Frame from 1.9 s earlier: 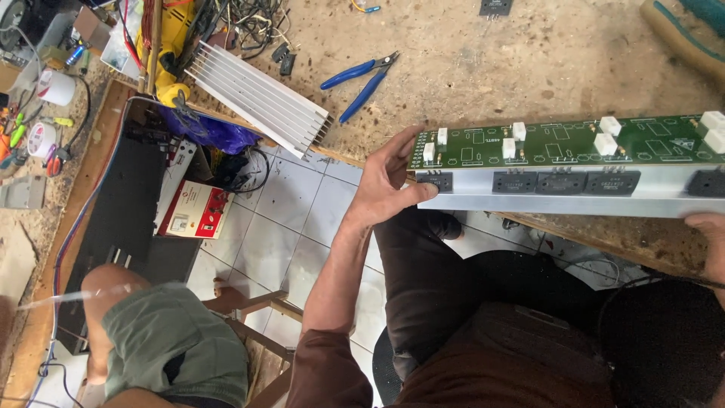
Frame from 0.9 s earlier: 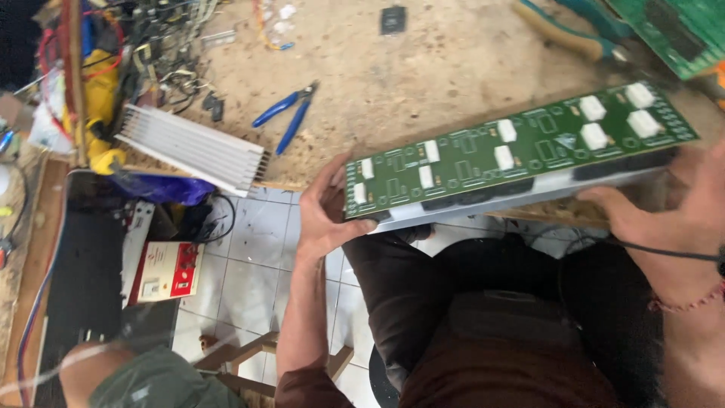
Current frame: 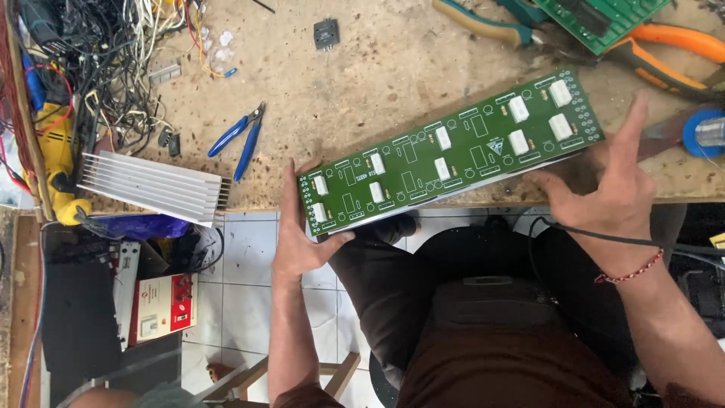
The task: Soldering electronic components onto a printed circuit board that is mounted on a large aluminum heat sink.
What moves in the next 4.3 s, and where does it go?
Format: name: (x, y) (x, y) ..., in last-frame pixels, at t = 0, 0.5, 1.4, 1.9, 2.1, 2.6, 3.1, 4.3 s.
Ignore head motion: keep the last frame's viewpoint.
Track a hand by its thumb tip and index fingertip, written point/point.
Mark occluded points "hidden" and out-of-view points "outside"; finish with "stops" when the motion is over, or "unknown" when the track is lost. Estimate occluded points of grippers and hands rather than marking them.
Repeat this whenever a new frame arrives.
green circuit board on aluminum heat sink: (450, 155) (435, 169) (419, 179) (436, 161) (439, 152) (442, 146) (447, 148) (437, 154)
left hand: (352, 234)/(288, 162) (381, 277)/(295, 236) (508, 343)/(445, 296) (530, 311)/(509, 255) (543, 291)/(538, 234) (523, 274)/(538, 218) (348, 200)/(284, 166) (380, 215)/(296, 179)
right hand: (531, 169)/(642, 103) (561, 145)/(621, 106) (522, 283)/(516, 237) (558, 231)/(566, 212) (567, 224)/(569, 211) (559, 202)/(661, 132) (539, 189)/(633, 143) (545, 166)/(664, 74)

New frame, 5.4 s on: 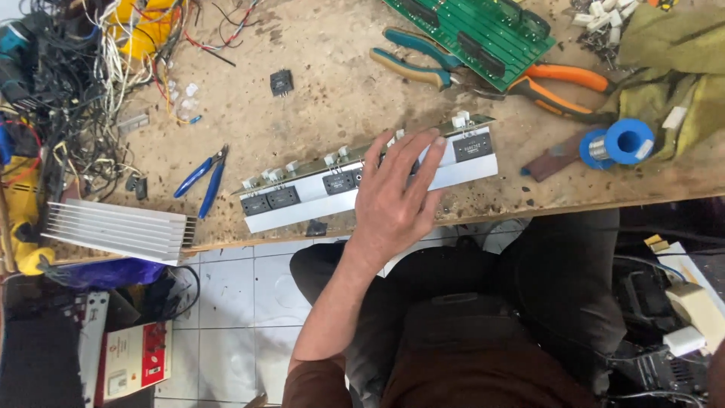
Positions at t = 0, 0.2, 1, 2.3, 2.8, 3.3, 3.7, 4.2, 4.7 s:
green circuit board on aluminum heat sink: (368, 176) (371, 180) (374, 179) (358, 191) (379, 172) stops
orange soldering iron: hidden hidden hidden hidden hidden hidden (551, 150) (536, 155) (531, 158)
left hand: (450, 180)/(447, 142) (445, 183)/(445, 151) (440, 203)/(429, 160) (417, 192)/(398, 171) (414, 197)/(397, 160) (416, 194)/(402, 159) (408, 195)/(401, 159) (407, 195)/(401, 158) (409, 189)/(406, 158)

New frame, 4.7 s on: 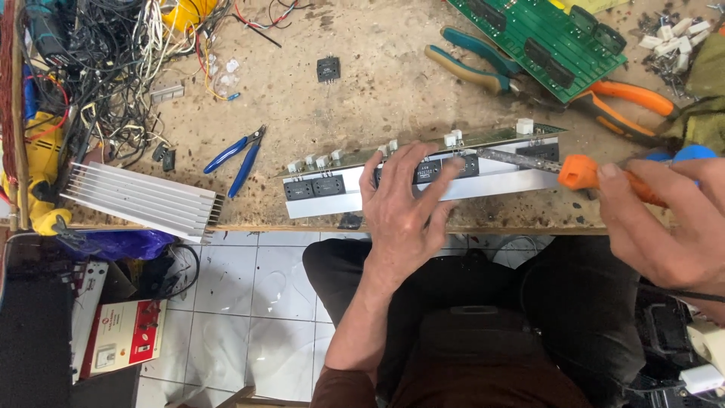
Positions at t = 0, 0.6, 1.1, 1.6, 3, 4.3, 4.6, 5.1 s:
orange soldering iron: (582, 172) (579, 174) (582, 167) (582, 164) (584, 171) (599, 176) (621, 159) (580, 149)
left hand: (453, 190)/(454, 158) (449, 186)/(456, 154) (437, 187)/(460, 154) (462, 189)/(472, 155) (448, 195)/(466, 166) (442, 191)/(461, 160) (454, 189)/(452, 159) (446, 195)/(451, 167)
right hand: (606, 188)/(606, 171) (611, 209)/(606, 178) (606, 186)/(613, 167) (609, 174)/(612, 161) (614, 181)/(610, 168) (627, 198)/(630, 172) (639, 186)/(658, 155) (589, 170)/(614, 151)

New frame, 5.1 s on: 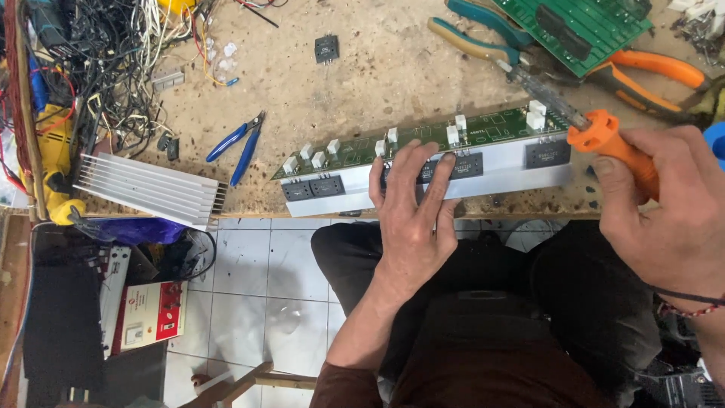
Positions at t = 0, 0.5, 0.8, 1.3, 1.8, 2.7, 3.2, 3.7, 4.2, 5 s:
orange soldering iron: (595, 134) (562, 133) (563, 130) (588, 165) (562, 164) (557, 162) (557, 163) (557, 159) (557, 160) (563, 172)
left hand: (447, 187)/(451, 158) (429, 193)/(425, 167) (426, 196)/(405, 165) (413, 195)/(407, 165) (414, 192)/(412, 155) (428, 186)/(420, 151) (426, 194)/(423, 155) (420, 192)/(426, 153) (409, 199)/(428, 153) (423, 192)/(413, 169)
right hand: (604, 157)/(633, 136) (572, 157)/(595, 133) (574, 150)/(594, 130) (599, 188)/(614, 148) (580, 179)/(586, 155) (581, 183)/(582, 157) (573, 177)/(580, 159) (577, 171)/(576, 153) (573, 166)/(578, 152) (592, 196)/(589, 168)

